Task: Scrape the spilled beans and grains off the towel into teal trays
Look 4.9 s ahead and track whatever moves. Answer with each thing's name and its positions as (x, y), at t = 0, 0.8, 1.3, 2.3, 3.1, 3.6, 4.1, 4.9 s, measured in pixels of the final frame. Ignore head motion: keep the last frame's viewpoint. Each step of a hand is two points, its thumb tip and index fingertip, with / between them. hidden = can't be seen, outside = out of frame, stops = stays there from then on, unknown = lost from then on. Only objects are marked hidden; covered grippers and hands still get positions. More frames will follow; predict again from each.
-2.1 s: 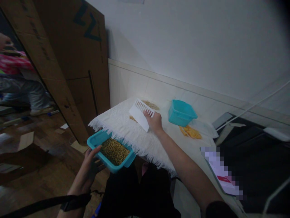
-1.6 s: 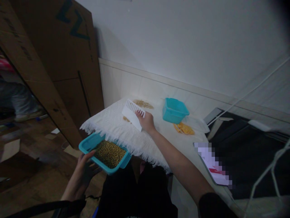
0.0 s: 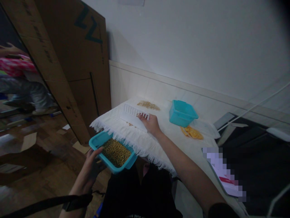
white slotted plastic scraper: (135, 116) (132, 119) (130, 124) (138, 116) (135, 117) (135, 116) (132, 118) (126, 126)
right hand: (136, 115)/(139, 121) (133, 118)/(136, 123) (131, 122)/(137, 128) (139, 114)/(143, 121) (136, 115)/(140, 121) (136, 115)/(141, 121) (133, 117)/(137, 123) (130, 122)/(133, 125)

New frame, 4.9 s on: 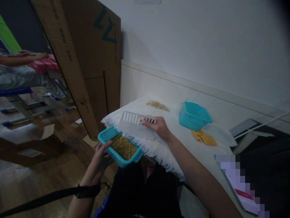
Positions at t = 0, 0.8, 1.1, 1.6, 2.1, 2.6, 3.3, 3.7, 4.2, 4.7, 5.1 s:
white slotted plastic scraper: (136, 124) (154, 114) (151, 113) (149, 114) (146, 115) (142, 116) (141, 119) (140, 119) (159, 127) (154, 138) (155, 131)
right hand: (141, 120)/(143, 124) (156, 111)/(158, 116) (153, 111)/(155, 117) (149, 112)/(153, 119) (147, 113)/(149, 120) (143, 115)/(145, 121) (142, 117)/(144, 122) (141, 118)/(143, 122) (160, 126)/(160, 131) (158, 138)/(156, 138) (157, 130)/(156, 132)

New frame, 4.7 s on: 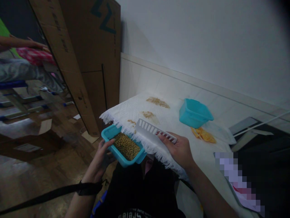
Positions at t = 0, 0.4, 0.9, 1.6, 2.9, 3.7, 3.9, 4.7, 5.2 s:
teal tray with beans: (124, 146) (124, 146) (122, 144) (119, 142) (122, 145) (125, 147) stops
white slotted plastic scraper: (154, 135) (155, 127) (153, 124) (147, 121) (162, 111) (154, 110) (156, 109) (150, 107) (151, 107)
right hand: (158, 135)/(156, 135) (157, 127)/(156, 128) (155, 124)/(154, 126) (149, 119)/(149, 123) (164, 107)/(165, 111) (156, 109)/(156, 110) (157, 107)/(157, 108) (152, 106)/(151, 107) (153, 106)/(153, 106)

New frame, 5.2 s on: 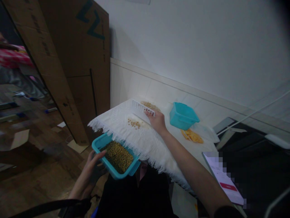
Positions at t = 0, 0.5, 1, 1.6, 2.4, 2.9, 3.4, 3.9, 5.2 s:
white slotted plastic scraper: (143, 112) (138, 115) (136, 118) (137, 119) (135, 122) (139, 123) (154, 133) (151, 133) (143, 133)
right hand: (144, 111)/(144, 111) (139, 113)/(140, 116) (137, 117)/(138, 118) (138, 118)/(138, 120) (138, 121)/(137, 122) (142, 122)/(141, 123) (156, 133)/(155, 134) (153, 133)/(152, 134) (145, 134)/(144, 134)

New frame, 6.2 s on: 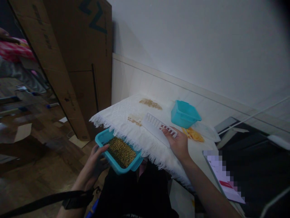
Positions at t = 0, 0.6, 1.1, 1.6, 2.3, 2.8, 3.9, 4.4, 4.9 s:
white slotted plastic scraper: (159, 128) (155, 128) (159, 126) (151, 129) (156, 124) (151, 124) (149, 129) (150, 132) (145, 129)
right hand: (162, 127)/(160, 128) (157, 127)/(156, 128) (162, 124)/(161, 126) (154, 129)/(152, 128) (158, 121)/(157, 123) (153, 122)/(152, 124) (151, 128)/(149, 129) (153, 131)/(151, 132) (147, 130)/(145, 130)

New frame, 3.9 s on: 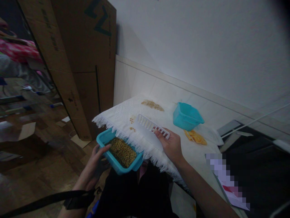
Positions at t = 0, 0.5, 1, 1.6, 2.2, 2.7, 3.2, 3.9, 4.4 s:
teal tray with beans: (120, 151) (119, 151) (119, 151) (120, 151) (119, 151) (115, 148) (114, 147) stops
white slotted plastic scraper: (151, 130) (153, 133) (147, 131) (150, 124) (146, 124) (145, 126) (139, 123) (128, 131) (144, 117)
left hand: (111, 144)/(106, 142) (111, 144)/(107, 142) (110, 144)/(107, 141) (111, 144)/(107, 142) (110, 144)/(106, 141) (107, 142)/(102, 142) (106, 141)/(101, 141) stops
right hand: (154, 130)/(152, 131) (155, 133)/(153, 134) (150, 132)/(148, 131) (152, 122)/(151, 124) (148, 122)/(148, 124) (147, 124)/(146, 127) (141, 121)/(141, 124) (133, 130)/(130, 130) (146, 113)/(147, 118)

